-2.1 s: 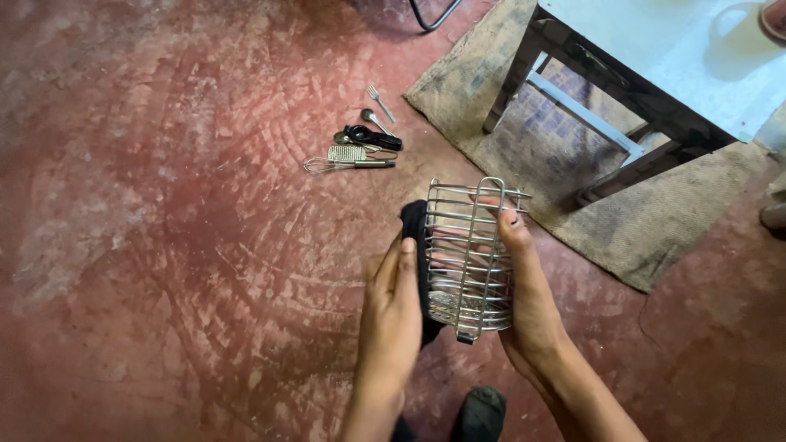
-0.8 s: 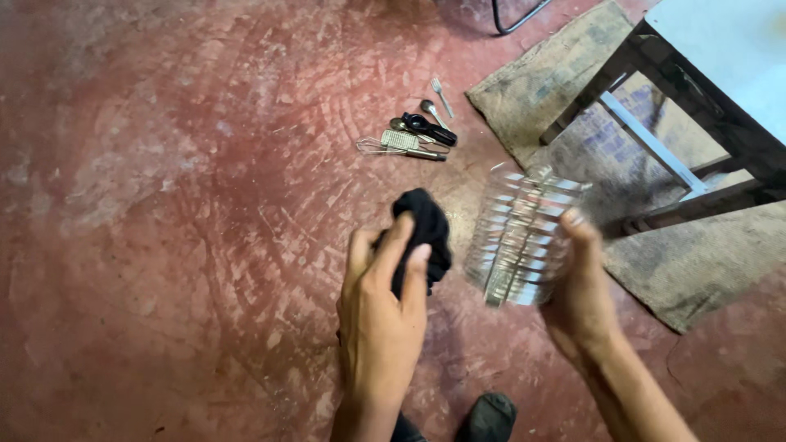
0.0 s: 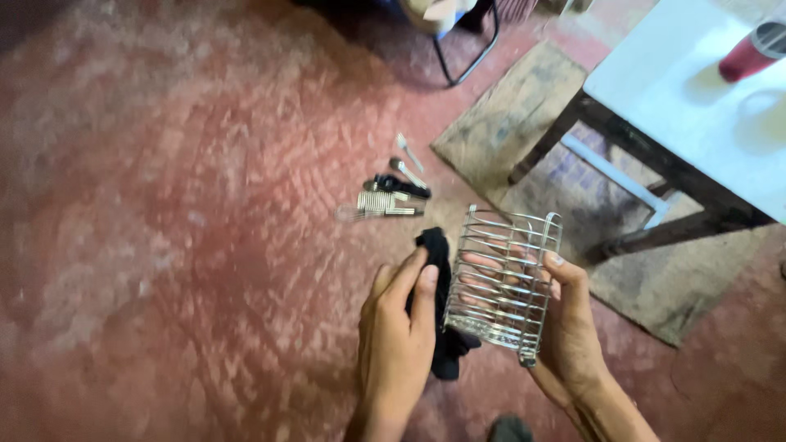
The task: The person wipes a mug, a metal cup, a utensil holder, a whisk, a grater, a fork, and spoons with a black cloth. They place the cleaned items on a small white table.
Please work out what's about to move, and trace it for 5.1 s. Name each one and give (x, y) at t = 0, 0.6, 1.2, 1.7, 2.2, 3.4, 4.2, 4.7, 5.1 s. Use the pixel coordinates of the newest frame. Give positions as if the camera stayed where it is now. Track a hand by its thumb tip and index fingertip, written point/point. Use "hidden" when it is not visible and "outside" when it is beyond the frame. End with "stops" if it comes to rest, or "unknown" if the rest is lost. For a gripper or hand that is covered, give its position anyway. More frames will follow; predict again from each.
wire utensil holder: (501, 282) (529, 142) (562, 57) (546, 46) outside outside outside stops
black cloth: (441, 301) (478, 95) outside (555, 27) outside outside outside outside outside
left hand: (429, 263)/(422, 240) (504, 114)/(502, 90) outside (533, 34)/(560, 9) outside outside outside outside outside
right hand: (554, 254)/(491, 248) (581, 100)/(533, 95) (569, 51)/outside (568, 48)/outside (528, 2)/outside outside outside (603, 15)/(630, 1) (457, 103)/(467, 91)

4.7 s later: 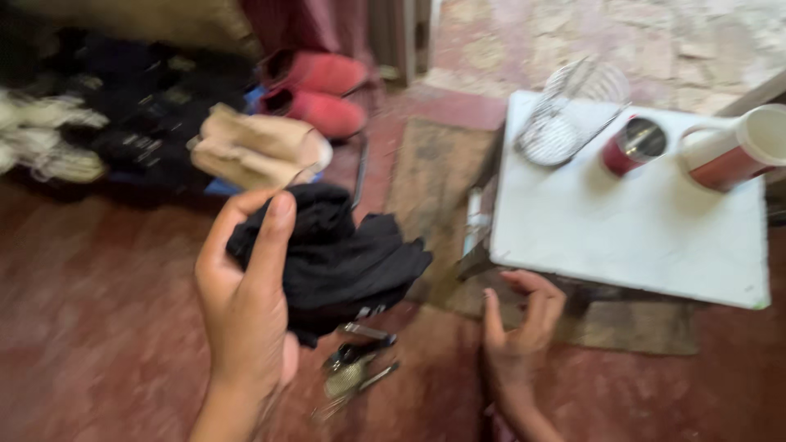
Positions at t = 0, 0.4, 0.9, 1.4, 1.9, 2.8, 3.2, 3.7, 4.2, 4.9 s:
black cloth: (334, 260) (262, 366) outside outside (320, 439) (379, 363) (443, 327) (435, 297) (332, 246) (366, 223)
metal whisk: (360, 390) (360, 390) (360, 390) (345, 418) (335, 419) (383, 415) (422, 392) (402, 275) (428, 227) (431, 137)
left hand: (280, 207)/(291, 206) outside outside outside outside outside outside (451, 353)/(467, 308) (324, 233)/(326, 198) (348, 66)/(343, 40)
right hand: (489, 291)/(509, 277) (397, 430)/(400, 413) (373, 425)/(370, 389) (384, 422)/(384, 410) (378, 438)/outside outside/(429, 441) (517, 435)/(478, 425) (497, 316)/(469, 304) (442, 284)/(424, 273) (484, 187)/(488, 187)

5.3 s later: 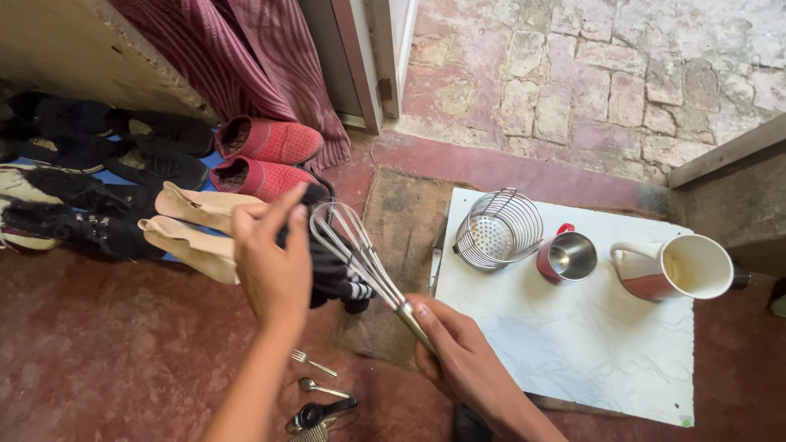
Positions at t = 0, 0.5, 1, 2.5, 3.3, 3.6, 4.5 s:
black cloth: (332, 264) (365, 286) (365, 286) (365, 286) (337, 317) (311, 422) outside
metal whisk: (378, 276) (396, 96) (483, 134) hidden hidden hidden hidden
left hand: (305, 212)/(303, 187) (452, 139)/(416, 74) (507, 147)/(490, 110) (272, 392)/(270, 383) (294, 419)/(289, 411) outside/(283, 440) outside
right hand: (420, 309)/(394, 306) (459, 201)/(454, 172) (536, 187)/(544, 148) (363, 375)/(351, 340) (351, 337)/(355, 324) (304, 428)/(305, 408) outside

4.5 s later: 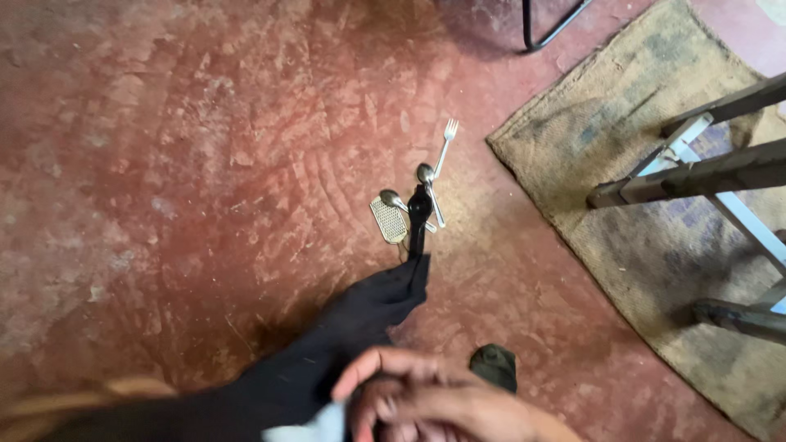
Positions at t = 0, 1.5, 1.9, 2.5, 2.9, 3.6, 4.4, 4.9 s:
black cloth: (307, 362) (362, 302) (425, 260) (422, 300) stops
black lemon squeezer: (419, 219) (443, 223) (496, 217) (719, 166) outside outside outside outside
left hand: (159, 344)/(180, 333) (420, 242)/(429, 229) (504, 270)/(510, 239) outside/(692, 162) unknown
right hand: (391, 405)/(355, 386) (452, 264)/(459, 269) (568, 244)/(523, 272) outside unknown

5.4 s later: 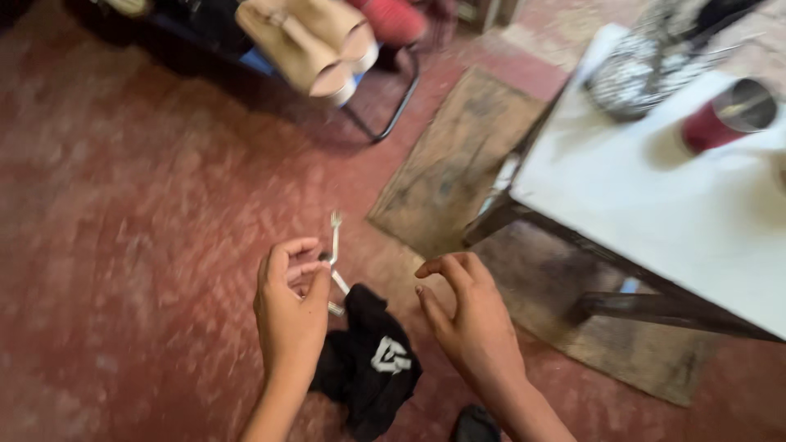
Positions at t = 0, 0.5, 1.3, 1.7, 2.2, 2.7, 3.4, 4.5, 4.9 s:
black cloth: (372, 362) (372, 362) (372, 362) (372, 362) (350, 370) (346, 373) (358, 380) (394, 328) (394, 328)
pair of metal spoons: (336, 282) (336, 282) (336, 282) (329, 289) (354, 334) (382, 335) (381, 340) (377, 332) (384, 314)
left hand: (324, 268)/(315, 248) (308, 346)/(300, 332) (277, 354)/(279, 356) (273, 349)/(274, 351) (315, 340)/(313, 337) (327, 322)/(330, 319) (373, 355)/(373, 349) (366, 334)/(366, 340) (334, 315)/(331, 317)
right hand: (421, 290)/(427, 274) (354, 347)/(351, 318) (317, 304)/(317, 281) (336, 307)/(337, 295) (356, 354)/(349, 346) (386, 365)/(378, 359) (377, 366)/(377, 387) (386, 353)/(389, 370) (404, 334)/(400, 362)

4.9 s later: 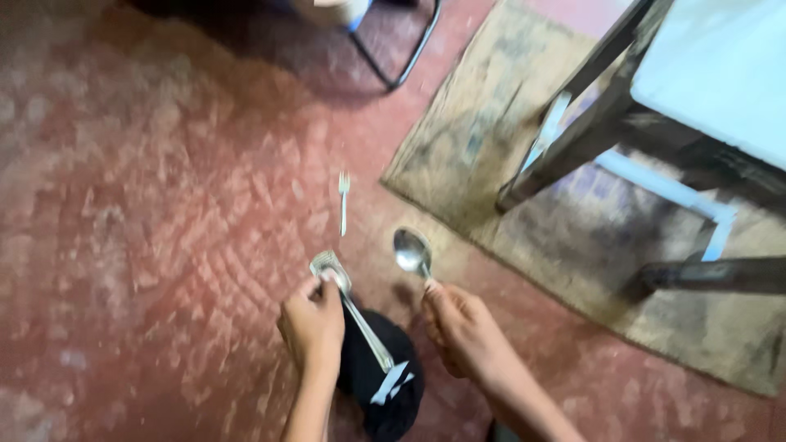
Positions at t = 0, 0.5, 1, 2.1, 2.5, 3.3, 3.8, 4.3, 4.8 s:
pair of metal spoons: (393, 280) (418, 287) (575, 34) outside outside outside hidden hidden hidden
small flat metal grater: (329, 269) (329, 269) (329, 269) (329, 269) (329, 269) (329, 269) (329, 269) (329, 269) (311, 290)
left hand: (330, 273)/(325, 279) (402, 244)/(358, 235) outside outside outside outside (231, 251)/(222, 237) (308, 294)/(321, 264) (306, 292)/(302, 277)
right hand: (431, 282)/(426, 321) (444, 302)/(456, 323) outside/(709, 12) outside outside outside (356, 273)/(374, 242) (377, 309)/(366, 276) (368, 315)/(381, 272)

